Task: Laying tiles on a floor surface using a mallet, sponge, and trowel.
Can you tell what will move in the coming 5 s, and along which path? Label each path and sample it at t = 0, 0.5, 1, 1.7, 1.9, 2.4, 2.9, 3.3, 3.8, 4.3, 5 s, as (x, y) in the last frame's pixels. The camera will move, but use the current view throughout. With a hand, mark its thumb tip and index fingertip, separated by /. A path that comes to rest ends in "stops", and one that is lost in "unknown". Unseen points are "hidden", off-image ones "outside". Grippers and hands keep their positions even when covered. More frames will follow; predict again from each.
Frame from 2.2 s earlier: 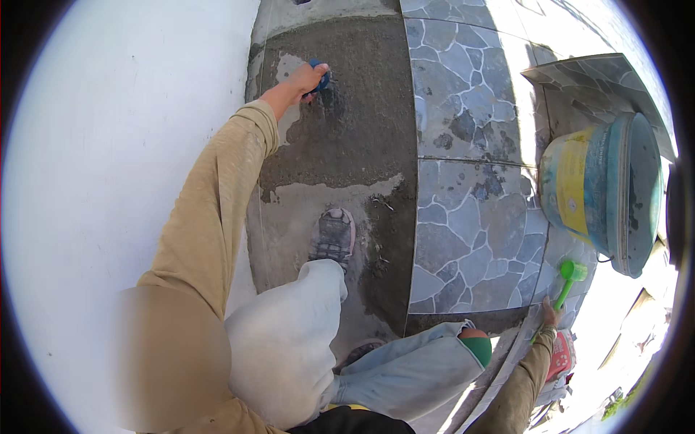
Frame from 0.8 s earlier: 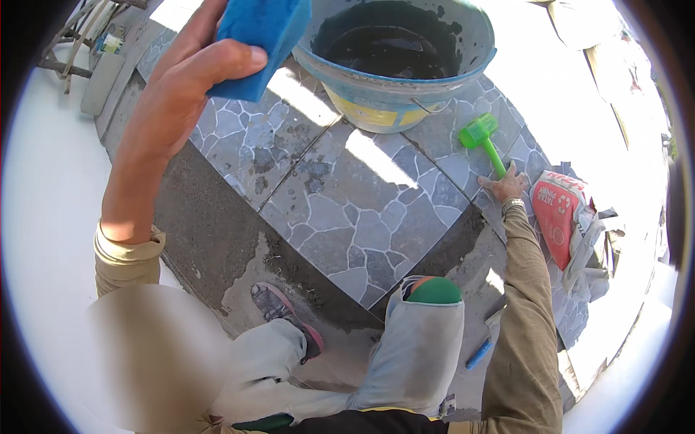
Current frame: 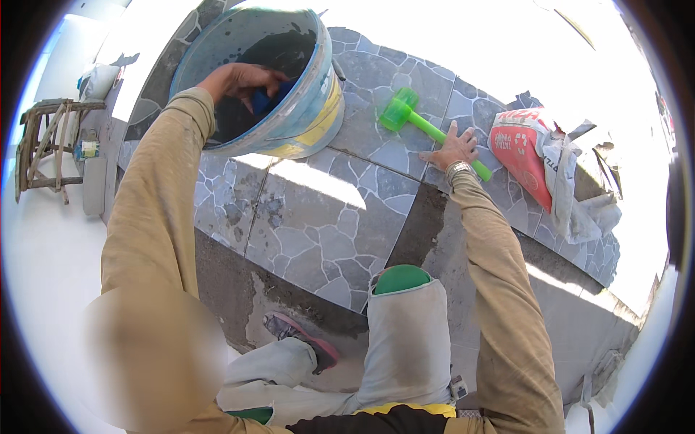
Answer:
blue sponge: (264, 98) (155, 231) (229, 327) (241, 338) (217, 322) (168, 312) (144, 214) (282, 79) (267, 81) (159, 272) (227, 293)
left hand: (284, 94)/(292, 86) (133, 239)/(153, 204) (224, 317)/(229, 318) (237, 331)/(239, 336) (208, 315)/(214, 323) (157, 307)/(163, 313) (145, 237)/(134, 189) (290, 76)/(288, 68) (265, 75)/(278, 73) (137, 268)/(162, 247) (222, 287)/(231, 294)
right hand: (423, 159)/(457, 123) (439, 145)/(466, 110) (445, 137)/(466, 108) (452, 133)/(461, 113) (457, 132)/(469, 108) (455, 135)/(470, 114) (438, 154)/(468, 118) (424, 158)/(458, 123) (423, 159)/(456, 123) (439, 146)/(464, 109) (446, 136)/(461, 114)

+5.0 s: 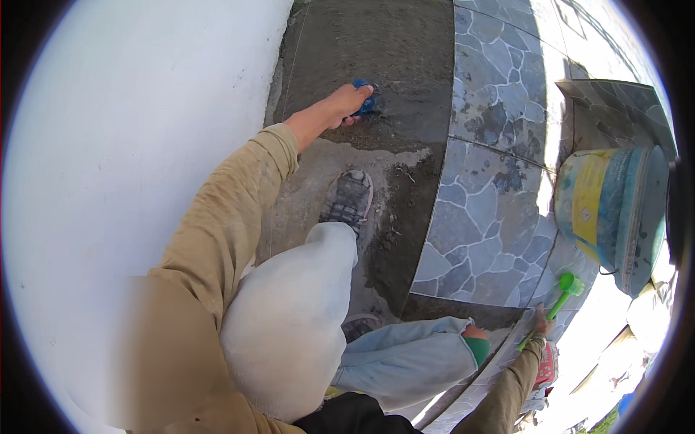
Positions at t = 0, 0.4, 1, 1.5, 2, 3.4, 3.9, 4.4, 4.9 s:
blue sponge: (364, 98) (285, 102) (286, 21) (631, 130) hidden (382, 32) (332, 68) (379, 84) (355, 70)
left hand: (372, 89)/(364, 104) (292, 86)/(292, 99) (292, 17)/(286, 30) (628, 138)/(632, 104) (604, 193)/(604, 186) (387, 21)/(381, 35) (343, 66)/(340, 68) (392, 76)/(380, 87) outside

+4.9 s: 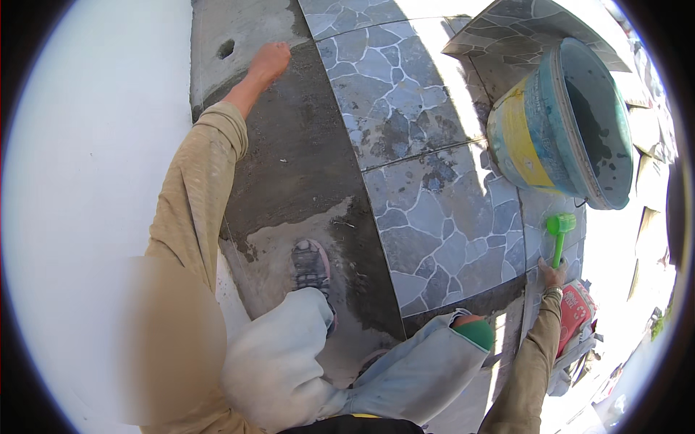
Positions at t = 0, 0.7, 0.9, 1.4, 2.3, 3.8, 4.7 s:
blue sponge: (255, 161) (196, 173) (166, 190) (129, 278) (206, 297) (185, 280) (184, 272)
red and white cement bag: (576, 323) (576, 323) (576, 323) (568, 330) (568, 349) (567, 334) (572, 337)
left hand: (284, 44)/(282, 58) (196, 146)/(205, 142) (173, 165)/(179, 151) (119, 259)/(129, 231) (211, 286)/(217, 247) (182, 265)/(191, 243) (181, 264)/(191, 231)
right hand: (541, 260)/(565, 256) (547, 263)/(552, 260) (577, 252)/(587, 250) (550, 336)/(550, 339) (579, 334)/(572, 325) (575, 313)/(578, 310) (557, 318)/(556, 319)

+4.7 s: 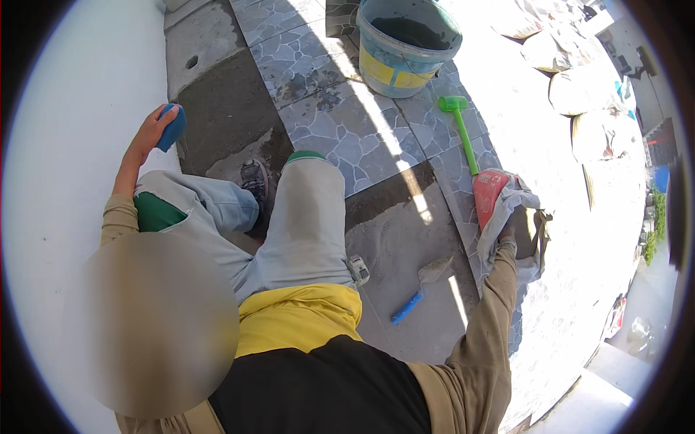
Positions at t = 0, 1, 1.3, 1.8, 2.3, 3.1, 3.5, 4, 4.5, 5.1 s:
blue sponge: (170, 127) (231, 168) (247, 181) (239, 181) (228, 177) (210, 171) (191, 160) (141, 131) (151, 135) (167, 130)
left hand: (175, 107)/(179, 111) (220, 151)/(238, 151) (237, 166)/(257, 165) (231, 166)/(249, 165) (219, 165)/(236, 163) (197, 163)/(213, 157) (179, 148)/(192, 142) (134, 112)/(145, 109) (146, 115)/(158, 116) (159, 112)/(172, 116)
right hand: (500, 218)/(503, 224) (360, 112)/(367, 118) (233, 132)/(234, 136) (212, 132)/(214, 137) (188, 119)/(189, 123) (243, 87)/(244, 90) (481, 166)/(481, 167) (517, 216)/(519, 214) (525, 211)/(525, 214) (535, 220)/(530, 220)

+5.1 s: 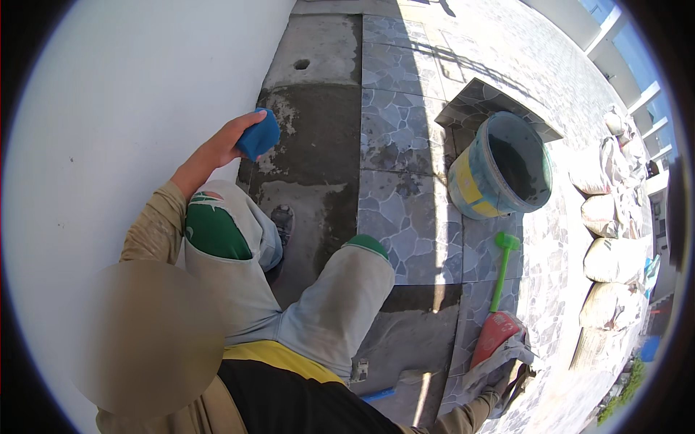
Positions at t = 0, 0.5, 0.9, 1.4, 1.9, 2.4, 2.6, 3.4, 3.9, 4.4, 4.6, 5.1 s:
blue sponge: (258, 135) (274, 172) (296, 213) (281, 207) (263, 185) (258, 179) (255, 177) (264, 180) (291, 173) (286, 185) (295, 181) (292, 179)
left hand: (262, 112)/(270, 121) (275, 151)/(288, 160) (290, 193)/(312, 199) (273, 190)/(297, 194) (253, 171)/(275, 171) (247, 166)/(268, 165) (245, 165)/(266, 164) (255, 164)/(269, 162) (294, 152)/(306, 156) (289, 164)/(300, 168) (294, 163)/(306, 168) (286, 160)/(302, 167)
right hand: (520, 367)/(515, 365) (520, 354)/(515, 357) (362, 179)/(359, 182) (330, 156)/(328, 158) (313, 127)/(310, 131) (307, 106)/(305, 106) (311, 105)/(311, 106) (482, 257)/(476, 261) (493, 383)/(497, 388) (494, 367)/(492, 376) (500, 372)/(495, 376) (521, 371)/(517, 372)

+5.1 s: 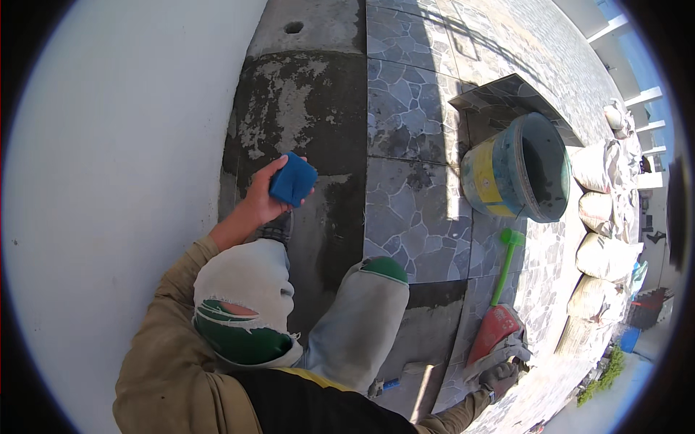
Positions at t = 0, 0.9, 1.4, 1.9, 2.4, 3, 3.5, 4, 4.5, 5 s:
blue sponge: (293, 180) (263, 185) (260, 181) (257, 176) (248, 177) (282, 183) (291, 192) (302, 192) (287, 179) (268, 182)
left hand: (285, 158)/(305, 162) (245, 166)/(272, 162) (242, 162)/(268, 158) (239, 159)/(264, 154) (238, 161)/(259, 154) (282, 160)/(295, 158) (287, 168)/(302, 168) (296, 171)/(313, 174) (274, 159)/(298, 159) (251, 162)/(276, 159)
right hand: (517, 364)/(513, 366) (351, 160)/(347, 162) (369, 146)/(367, 146) (368, 130)/(368, 123) (493, 321)/(493, 320) (495, 347)/(497, 346) (490, 352)/(490, 353) (503, 364)/(498, 363) (517, 308)/(511, 315) (336, 131)/(333, 133)

